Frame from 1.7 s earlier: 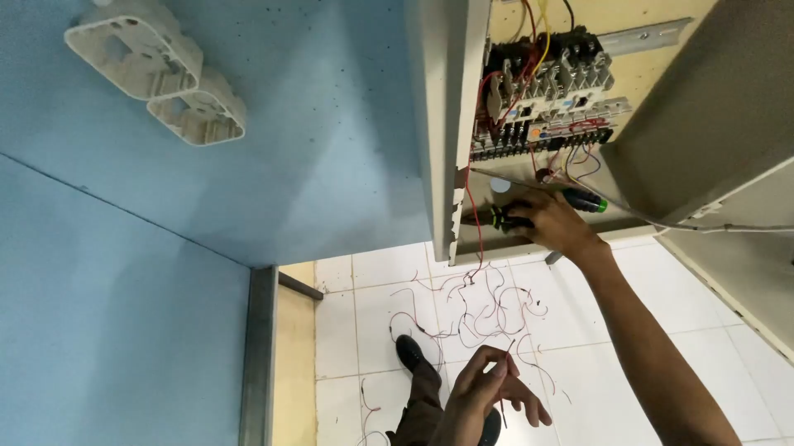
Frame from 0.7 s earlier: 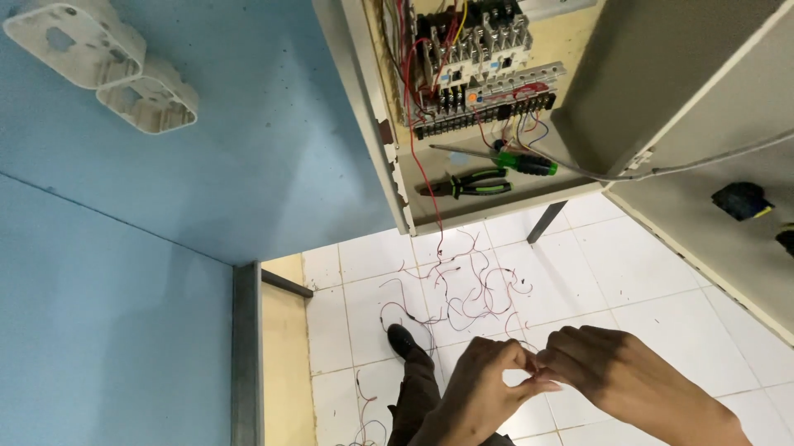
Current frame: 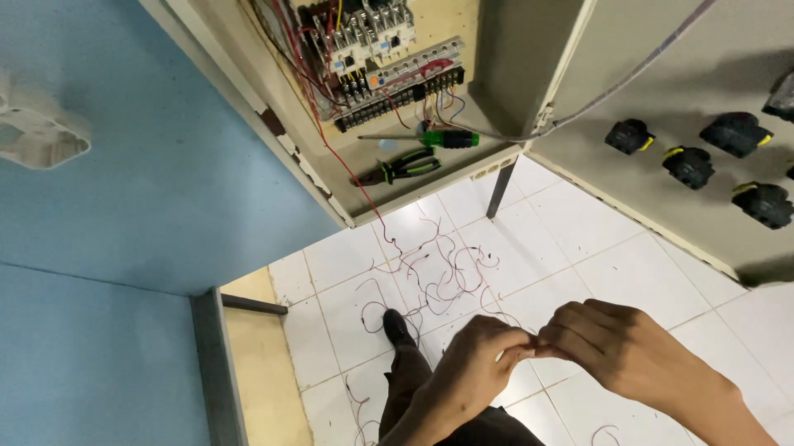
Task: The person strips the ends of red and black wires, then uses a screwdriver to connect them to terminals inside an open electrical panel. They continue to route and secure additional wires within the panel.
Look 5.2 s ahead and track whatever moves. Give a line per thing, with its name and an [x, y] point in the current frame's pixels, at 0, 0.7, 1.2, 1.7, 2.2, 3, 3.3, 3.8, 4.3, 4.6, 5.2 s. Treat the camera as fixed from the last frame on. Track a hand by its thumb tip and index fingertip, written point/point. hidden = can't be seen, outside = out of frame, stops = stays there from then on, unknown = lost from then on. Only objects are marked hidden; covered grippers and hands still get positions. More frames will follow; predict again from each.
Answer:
short red wire: [531, 346] [521, 323] [517, 326] [512, 323] [521, 322] [513, 313] [515, 317] [522, 327] [510, 338] [518, 341] [528, 339]
left hand: [532, 351]/[528, 355] [544, 329]/[512, 329] [527, 303]/[500, 319] [516, 313]/[511, 312] [529, 322]/[524, 310] [516, 307]/[519, 303] [524, 315]/[529, 310] [530, 336]/[529, 325] [513, 334]/[503, 350] [524, 337]/[516, 345] [535, 333]/[529, 346]
right hand: [552, 347]/[549, 339] [614, 332]/[601, 337] [532, 355]/[540, 351] [546, 343]/[543, 344] [550, 340]/[546, 341] [544, 352]/[561, 347] [537, 352]/[560, 354] [573, 364]/[542, 369] [550, 354]/[559, 351] [573, 354]/[566, 356] [584, 358]/[576, 355]

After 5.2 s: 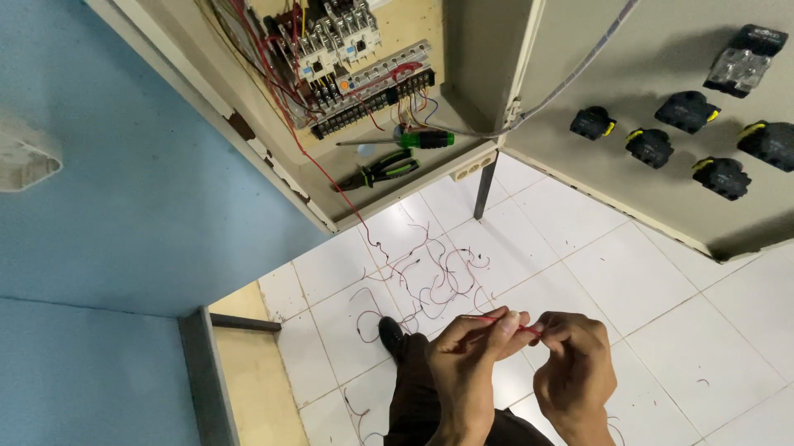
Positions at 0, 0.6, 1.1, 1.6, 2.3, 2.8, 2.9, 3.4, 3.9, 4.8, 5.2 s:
short red wire: [506, 323] [497, 346] [498, 357] [509, 346] [494, 363] [460, 331] [447, 309] [398, 212] [286, 44] [252, 14] [247, 12]
green and black screwdriver: [401, 140] [401, 140] [401, 140] [401, 140] [401, 140] [401, 140] [401, 140] [401, 140] [406, 137] [408, 148] [409, 154]
left hand: [512, 316]/[507, 329] [504, 343]/[509, 336] [508, 357]/[511, 354] [502, 353]/[515, 346] [494, 366]/[503, 369] [456, 336]/[462, 339] [444, 310]/[448, 320] [389, 222]/[390, 214] [293, 55]/[300, 48] [261, 26]/[248, 8] [270, 24]/[242, 1]
right hand: [561, 337]/[554, 335] [539, 329]/[527, 297] [526, 328]/[514, 319] [533, 327]/[534, 313] [505, 337]/[507, 351] [477, 306]/[477, 321] [468, 289]/[459, 296] [414, 205]/[411, 219] [423, 137]/[423, 109] unknown

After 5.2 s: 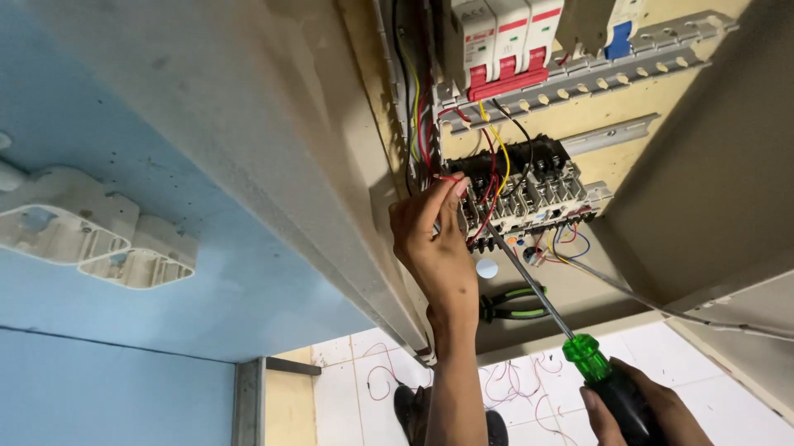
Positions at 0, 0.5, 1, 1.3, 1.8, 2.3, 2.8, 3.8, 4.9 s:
short red wire: [448, 180] [455, 178] [457, 177] [460, 181] [461, 180] [461, 181] [459, 181] [464, 187] [454, 190]
green and black screwdriver: [574, 341] [559, 342] [532, 340] [530, 342] [523, 340] [519, 337] [518, 339] [530, 337] [526, 334]
left hand: [467, 192]/[450, 173] [470, 190]/[455, 173] [465, 196]/[453, 177] [457, 200]/[455, 184] [457, 198]/[457, 182] [456, 199]/[456, 181] [459, 192]/[454, 179] [458, 202]/[454, 188] [452, 198]/[445, 183]
right hand: [588, 394]/[613, 366] [571, 394]/[605, 366] [539, 394]/[569, 363] [540, 393]/[565, 363] [527, 397]/[568, 372] [523, 395]/[550, 352] [535, 394]/[540, 375] outside/[553, 369] [549, 393]/[576, 378]

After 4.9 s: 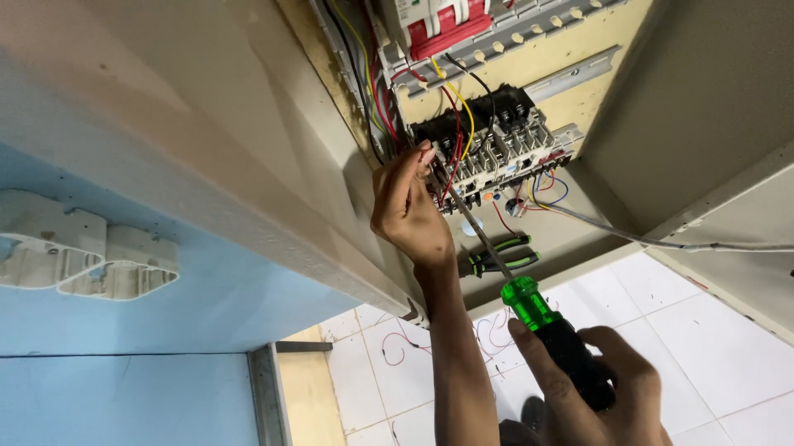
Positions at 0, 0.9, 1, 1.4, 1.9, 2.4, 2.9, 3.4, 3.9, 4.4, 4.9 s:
green and black screwdriver: [514, 282] [513, 282] [512, 284] [502, 286] [508, 282] [511, 289] [512, 289] [493, 290] [486, 286] [497, 292] [479, 285]
left hand: [423, 159]/[413, 144] [420, 158]/[424, 143] [419, 160]/[422, 143] [420, 161]/[422, 143] [417, 167]/[408, 141] [426, 155]/[418, 154] [432, 159]/[425, 155] [424, 170]/[414, 154] [485, 305]/[517, 283] [501, 300]/[521, 290] [476, 298]/[506, 288]
right hand: [539, 334]/[563, 316] [548, 382]/[538, 314] [551, 367]/[539, 318] [519, 373]/[547, 319] [531, 343]/[535, 314] [557, 360]/[542, 319] [538, 354]/[552, 316] [539, 356]/[533, 317] [538, 333]/[517, 386] [520, 371]/[536, 318] [523, 352]/[506, 334]

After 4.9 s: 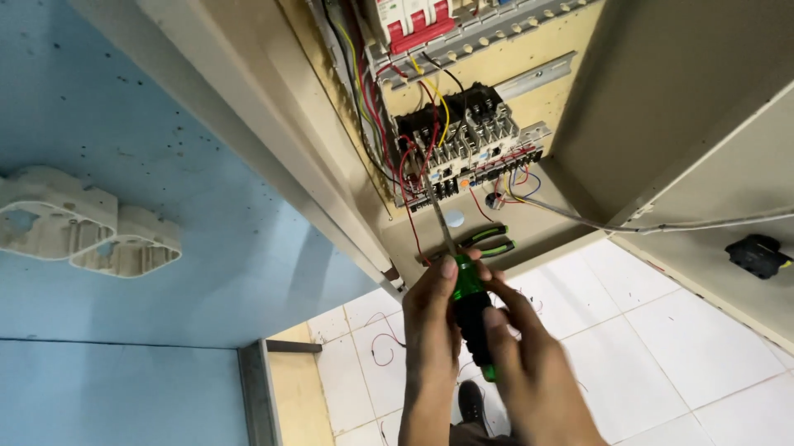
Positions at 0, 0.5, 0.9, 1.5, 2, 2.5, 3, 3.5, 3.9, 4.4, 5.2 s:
green and black screwdriver: [457, 259] [468, 268] [486, 295] [483, 295] [485, 294] [483, 294] [482, 295] [488, 292] [496, 286] stops
left hand: [452, 265]/[480, 259] [446, 262]/[474, 240] [465, 245]/[435, 205] [458, 245]/[423, 208] [381, 153]/[407, 140] [421, 157]/[397, 146] [405, 172]/[395, 156] [413, 174]/[402, 160] [412, 177]/[395, 159] [417, 171]/[392, 160] [414, 172]/[378, 165]
right hand: [496, 319]/[483, 306] [502, 317]/[491, 312] [536, 331]/[498, 329] [524, 336]/[497, 314] [498, 349]/[507, 313] [497, 348]/[504, 310] [495, 350]/[503, 312] [499, 349]/[514, 312] [503, 350]/[528, 303] [512, 346]/[525, 303] [512, 330]/[533, 291]

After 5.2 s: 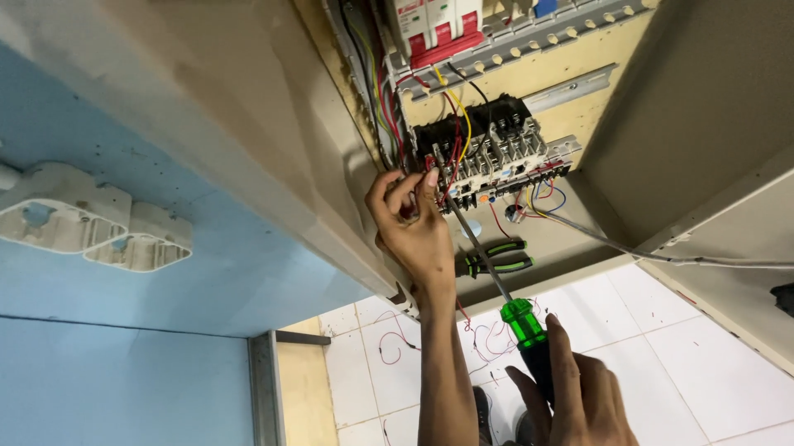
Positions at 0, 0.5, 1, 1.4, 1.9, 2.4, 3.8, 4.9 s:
green and black screwdriver: [512, 302] [507, 303] [508, 302] [517, 303] [483, 308] [484, 306] [498, 306] [496, 304]
left hand: [432, 179]/[394, 172] [437, 172]/[398, 163] [433, 172]/[380, 152] [435, 173]/[387, 154] [437, 174]/[392, 152] [434, 179]/[390, 157] [504, 334]/[514, 282] [500, 304]/[499, 273]
right hand: [524, 357]/[551, 319] [530, 367]/[532, 330] [526, 378]/[540, 328] [543, 372]/[552, 337] [477, 388]/[499, 344] [507, 354]/[504, 372] [555, 377]/[537, 381] [520, 382]/[556, 347]

